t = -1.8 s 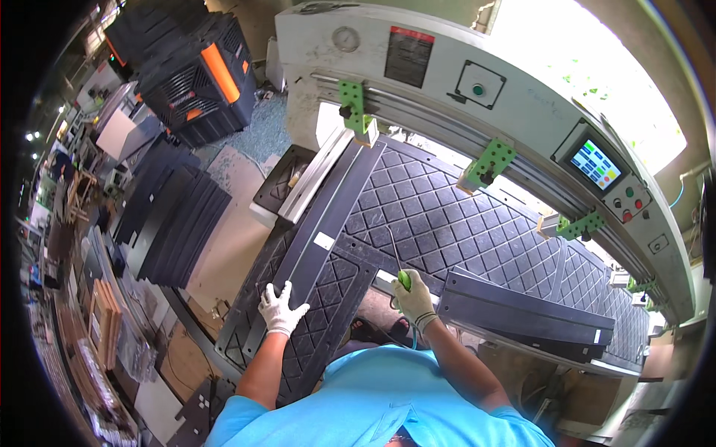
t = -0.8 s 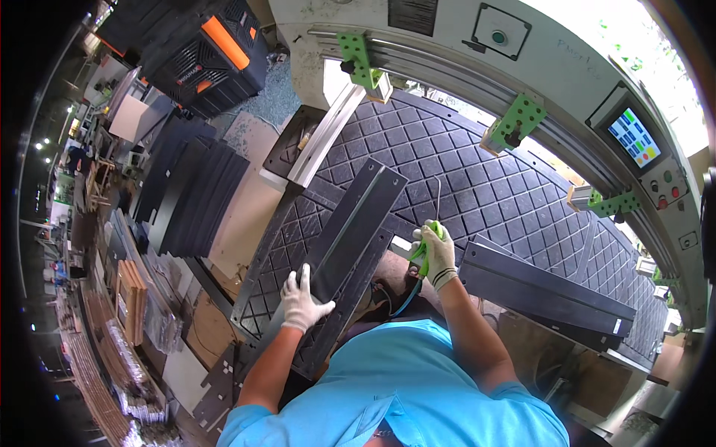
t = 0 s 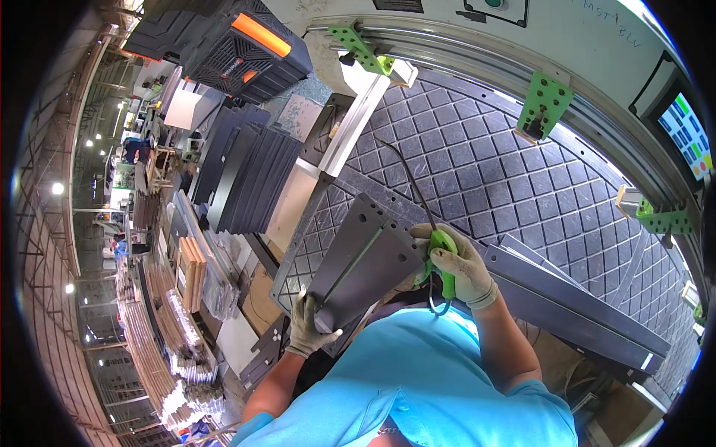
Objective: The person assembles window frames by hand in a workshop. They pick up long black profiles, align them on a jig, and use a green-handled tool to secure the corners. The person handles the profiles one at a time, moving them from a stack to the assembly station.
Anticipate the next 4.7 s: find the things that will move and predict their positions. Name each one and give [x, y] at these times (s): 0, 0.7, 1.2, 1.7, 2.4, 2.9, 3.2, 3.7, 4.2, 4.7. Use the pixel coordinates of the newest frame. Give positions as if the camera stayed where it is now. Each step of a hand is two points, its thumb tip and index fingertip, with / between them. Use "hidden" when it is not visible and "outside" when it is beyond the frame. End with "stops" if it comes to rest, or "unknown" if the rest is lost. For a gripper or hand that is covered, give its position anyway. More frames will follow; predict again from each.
long black grooved panel with white label: [350, 269] [362, 284] [365, 291] [360, 274] [330, 305] [327, 358] [335, 372] [344, 374] [333, 370] [301, 355]
green-handled air blow gun: [443, 247] [468, 248] [475, 236] [493, 202] [290, 259] [292, 342] [308, 349] [329, 354] [323, 351] [308, 363]
left hand: [337, 334]/[309, 295] [347, 331]/[317, 310] [351, 328]/[316, 302] [324, 322]/[299, 310] [305, 365]/[310, 368] [335, 408]/[354, 415] [356, 426]/[377, 430] [360, 425]/[377, 431] [339, 414]/[350, 420] [303, 394]/[311, 396]
right hand: [434, 254]/[415, 231] [447, 268]/[443, 238] [464, 240]/[457, 213] [473, 199]/[463, 176] [265, 253]/[266, 240] [278, 344]/[280, 338] [297, 354]/[299, 349] [325, 360]/[327, 358] [319, 357]/[321, 352] [304, 370]/[305, 366]

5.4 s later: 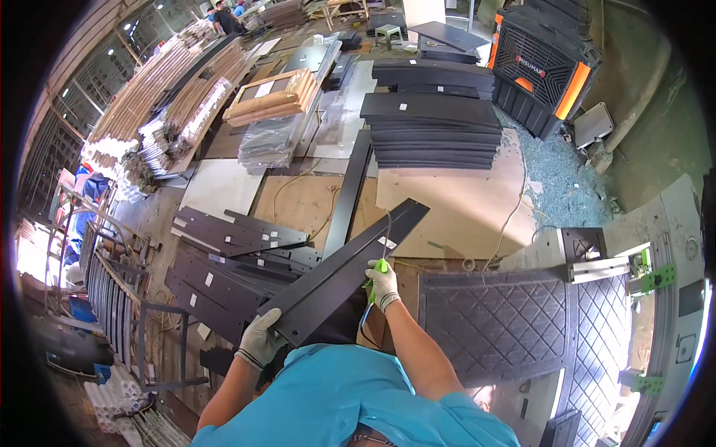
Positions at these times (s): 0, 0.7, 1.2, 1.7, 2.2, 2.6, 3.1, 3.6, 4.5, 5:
long black grooved panel with white label: [342, 268] [381, 237] [383, 195] [419, 196] [434, 191] stops
green-handled air blow gun: [379, 270] [393, 238] [408, 227] [406, 249] [396, 238] [392, 241] [382, 255] [401, 332] [429, 437] [496, 444]
left hand: [277, 311]/[283, 306] [327, 184]/[330, 185] [346, 172]/[346, 169] [376, 169]/[377, 166] [385, 163]/[386, 163] [354, 206]/[357, 210] [351, 199]/[354, 203] [394, 231]/[392, 231] [433, 299]/[432, 285] [428, 284]/[427, 263]
right hand: [366, 271]/[370, 262] [396, 223]/[398, 223] [399, 222]/[405, 222] [401, 240]/[409, 245] [391, 231]/[399, 236] [384, 235]/[394, 238] [377, 250]/[388, 254] [393, 326]/[406, 329] [424, 431]/[435, 430] [493, 444]/[506, 443]

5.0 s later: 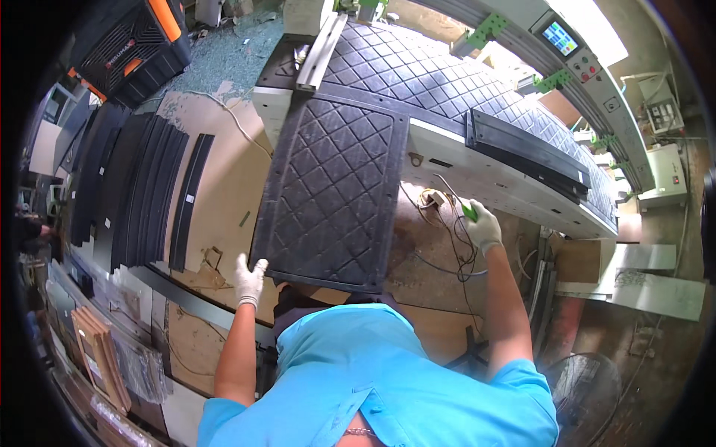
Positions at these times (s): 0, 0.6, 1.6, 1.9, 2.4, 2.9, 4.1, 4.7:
green-handled air blow gun: [469, 212] [419, 178] hidden hidden hidden hidden hidden hidden
small flat green strip: hidden hidden hidden hidden hidden hidden [288, 93] [269, 86]
left hand: [265, 259]/[245, 253] [270, 272]/[240, 267] [255, 287]/[246, 280] [215, 323]/[217, 326] [164, 280]/[165, 281] [163, 173]/[165, 175] [153, 240]/[155, 244] [150, 215]/[149, 218]
right hand: [467, 217]/[472, 201] [426, 181]/[427, 179] [303, 202]/[312, 192] [281, 206]/[291, 193] [313, 193]/[334, 193] [241, 167]/[247, 161] [286, 101]/[290, 100] [266, 91]/[271, 89]

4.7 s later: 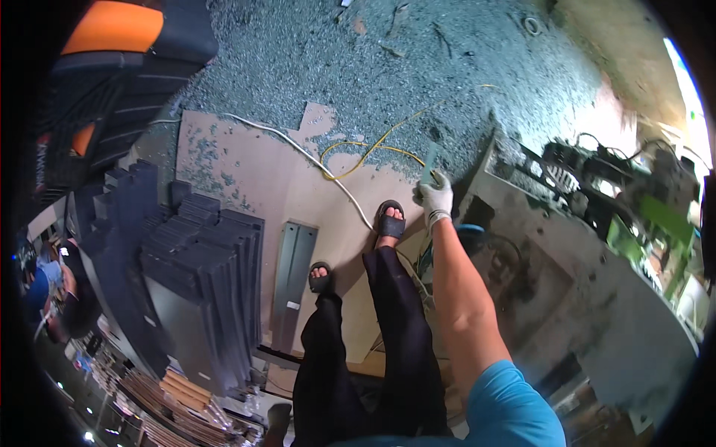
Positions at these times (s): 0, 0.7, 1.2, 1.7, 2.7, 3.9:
small flat green strip: [428, 168] [330, 417] outside outside [505, 436] [564, 405]
left hand: [291, 406]/[289, 405] [332, 421]/[327, 413] [437, 443]/[450, 432] [450, 431]/[465, 423] [446, 427]/[447, 424] [595, 357]/[596, 347]
right hand: [424, 183]/[430, 172] [342, 443]/[341, 430] outside outside [500, 440]/[510, 430] [557, 412]/[562, 404]

